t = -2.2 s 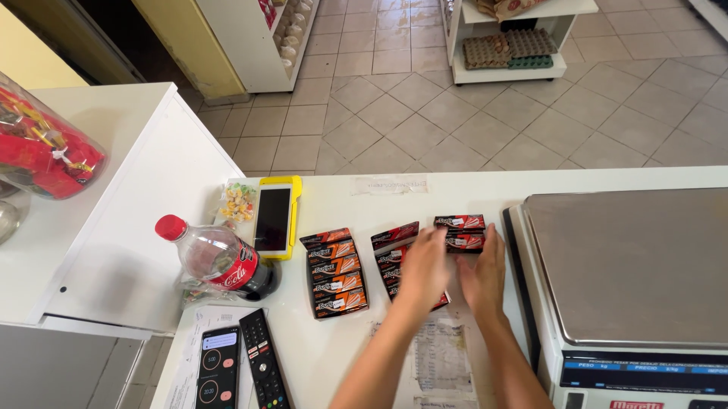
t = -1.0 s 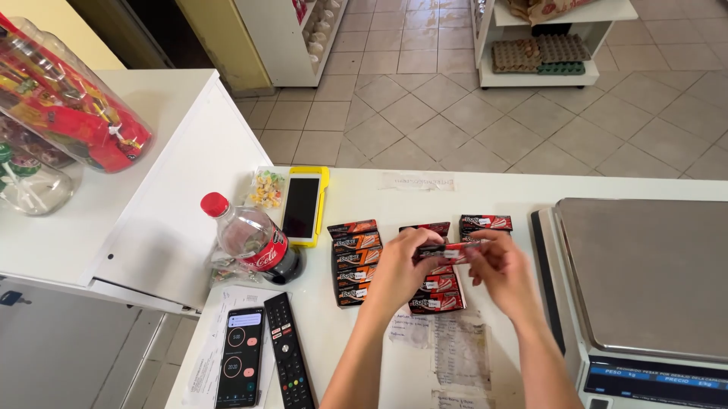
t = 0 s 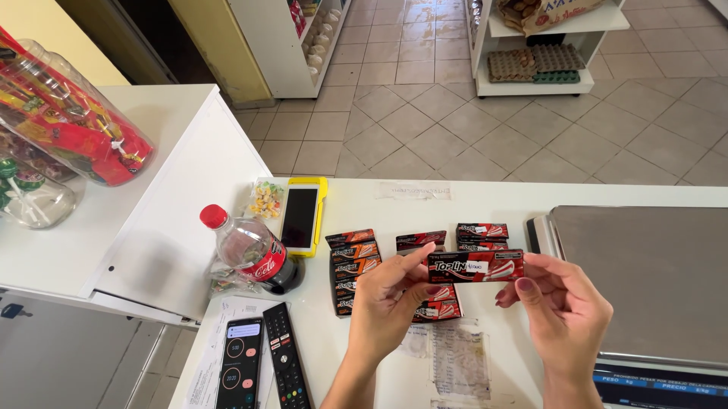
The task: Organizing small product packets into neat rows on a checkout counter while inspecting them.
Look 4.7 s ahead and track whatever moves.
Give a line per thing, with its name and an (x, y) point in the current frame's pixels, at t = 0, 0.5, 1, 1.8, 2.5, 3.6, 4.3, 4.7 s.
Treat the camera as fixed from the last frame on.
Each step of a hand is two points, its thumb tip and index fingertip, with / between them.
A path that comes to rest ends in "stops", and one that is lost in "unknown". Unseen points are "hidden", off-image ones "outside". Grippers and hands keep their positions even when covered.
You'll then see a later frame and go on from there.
red and black Topline gum packet: (475, 266) (474, 266) (475, 266) (473, 266) (471, 266) (484, 273) (447, 294) (478, 277)
left hand: (435, 284)/(431, 247) (433, 285)/(429, 248) (435, 285)/(430, 248) (434, 285)/(429, 248) (432, 286)/(427, 247) (450, 288)/(447, 258) (472, 309)/(464, 275) (456, 303)/(443, 265)
right hand: (517, 278)/(526, 261) (518, 286)/(527, 261) (519, 286)/(528, 260) (520, 285)/(526, 259) (517, 285)/(524, 259) (517, 288)/(530, 271) (481, 294)/(485, 262) (513, 282)/(520, 257)

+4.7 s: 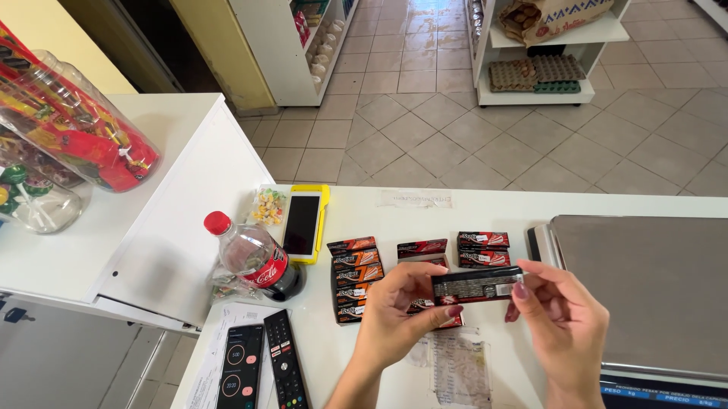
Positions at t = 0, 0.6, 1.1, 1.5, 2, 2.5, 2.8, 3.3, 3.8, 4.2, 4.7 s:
left hand: (456, 311)/(443, 273) (440, 303)/(436, 264) (435, 302)/(434, 266) (434, 302)/(432, 265) (432, 301)/(432, 265) (433, 301)/(432, 265) (435, 300)/(432, 262) (433, 292)/(429, 260) (426, 286)/(425, 275) (437, 296)/(429, 267) (429, 294)/(419, 263)
right hand: (513, 291)/(519, 266) (520, 292)/(525, 261) (517, 293)/(525, 263) (516, 293)/(523, 263) (516, 294)/(523, 264) (516, 294)/(523, 264) (516, 294)/(524, 263) (526, 284)/(531, 272) (516, 288)/(521, 276) (524, 286)/(529, 279) (519, 299)/(523, 276)

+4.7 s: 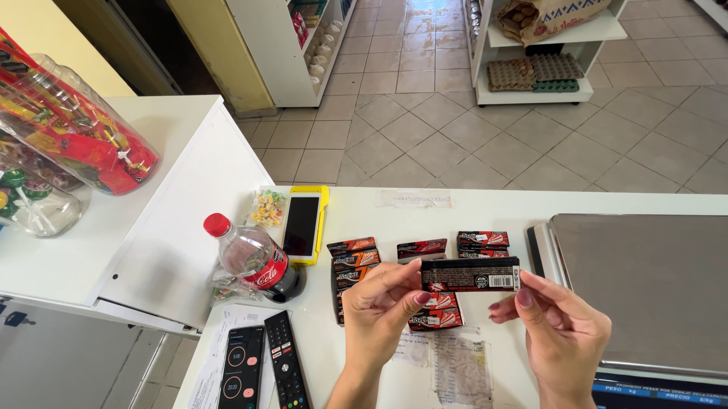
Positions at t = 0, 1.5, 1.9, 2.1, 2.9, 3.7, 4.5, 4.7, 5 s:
red and black Topline gum packet: (470, 275) (472, 274) (473, 274) (472, 274) (475, 273) (458, 280) (466, 278) (489, 245) (488, 253)
left hand: (428, 294)/(417, 264) (429, 298)/(421, 267) (430, 297)/(422, 266) (430, 296)/(422, 267) (433, 296)/(422, 261) (431, 282)/(440, 256) (453, 297)/(439, 266) (431, 281)/(426, 261) (429, 322)/(424, 301)
right hand: (518, 299)/(522, 276) (522, 294)/(526, 271) (524, 295)/(527, 272) (523, 294)/(527, 273) (522, 294)/(528, 271) (485, 310)/(494, 303) (502, 284)/(506, 259) (521, 251)/(523, 236) (515, 254)/(514, 241)

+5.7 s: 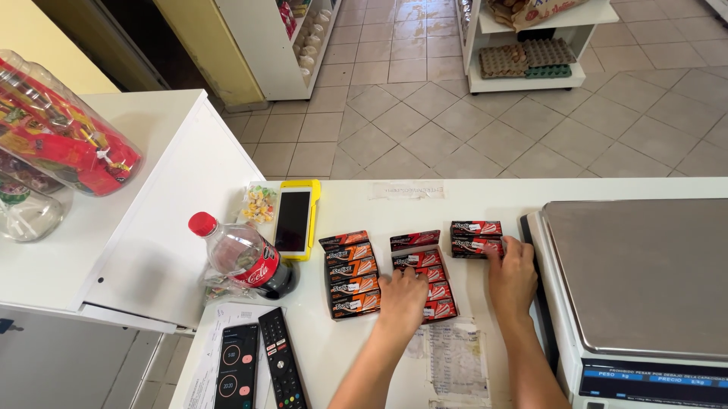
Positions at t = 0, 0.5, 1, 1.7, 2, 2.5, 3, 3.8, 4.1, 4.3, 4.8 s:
red and black Topline gum packet: (416, 260) (416, 260) (429, 261) (457, 233) (461, 233) (467, 237) stops
left hand: (410, 311)/(416, 286) (409, 301)/(420, 284) (420, 255)/(423, 251) (423, 253)/(408, 222) (422, 249)/(409, 230) (419, 255)/(412, 239) (421, 256)/(414, 239) (425, 257)/(418, 239) stops
right hand: (486, 249)/(504, 240) (482, 254)/(492, 240) (452, 261)/(445, 245) (496, 244)/(509, 230) (506, 245)/(515, 235) (514, 248)/(523, 235) (518, 252)/(525, 237) stops

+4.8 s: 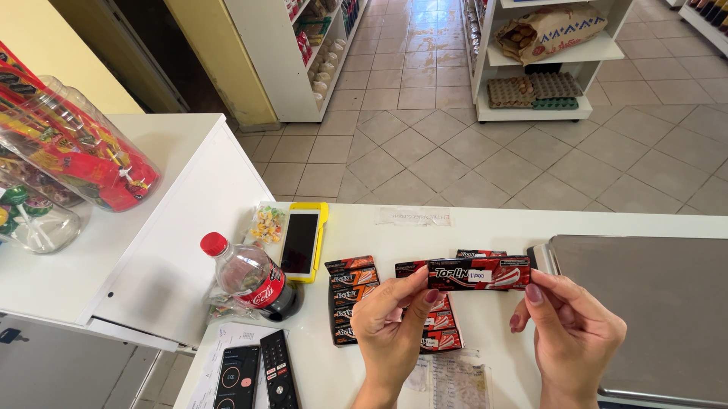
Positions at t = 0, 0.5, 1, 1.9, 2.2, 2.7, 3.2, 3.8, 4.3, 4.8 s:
red and black Topline gum packet: (479, 274) (479, 274) (479, 273) (480, 273) (480, 273) (481, 273) (482, 272) (482, 273) (477, 286) (438, 291)
left hand: (435, 291)/(426, 272) (435, 291)/(426, 273) (435, 291)/(426, 273) (436, 291)/(426, 273) (434, 291)/(422, 267) (435, 291)/(425, 268) (439, 292)/(427, 263) (449, 296)/(433, 260) (469, 303)/(459, 274) (475, 309)/(463, 276)
right hand: (529, 291)/(535, 275) (529, 291)/(535, 276) (528, 291)/(535, 275) (530, 290)/(535, 275) (530, 290)/(536, 274) (532, 289)/(537, 275) (534, 288)/(539, 275) (534, 285)/(538, 273) (520, 300)/(522, 295) (478, 296)/(479, 281)

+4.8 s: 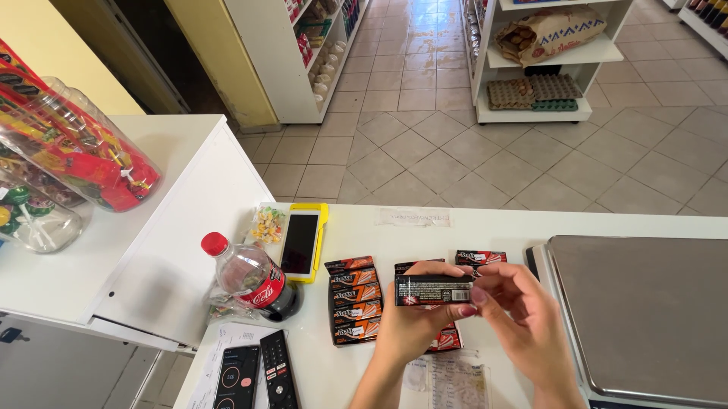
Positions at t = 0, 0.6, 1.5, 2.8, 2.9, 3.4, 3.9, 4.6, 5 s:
red and black Topline gum packet: (436, 290) (466, 281) (469, 271) stops
left hand: (473, 307)/(460, 274) (449, 302)/(432, 269) (427, 287)/(424, 251) (425, 283)/(423, 245) stops
right hand: (476, 295)/(477, 280) (507, 283)/(513, 275) (515, 290)/(523, 264) (517, 286)/(522, 261) stops

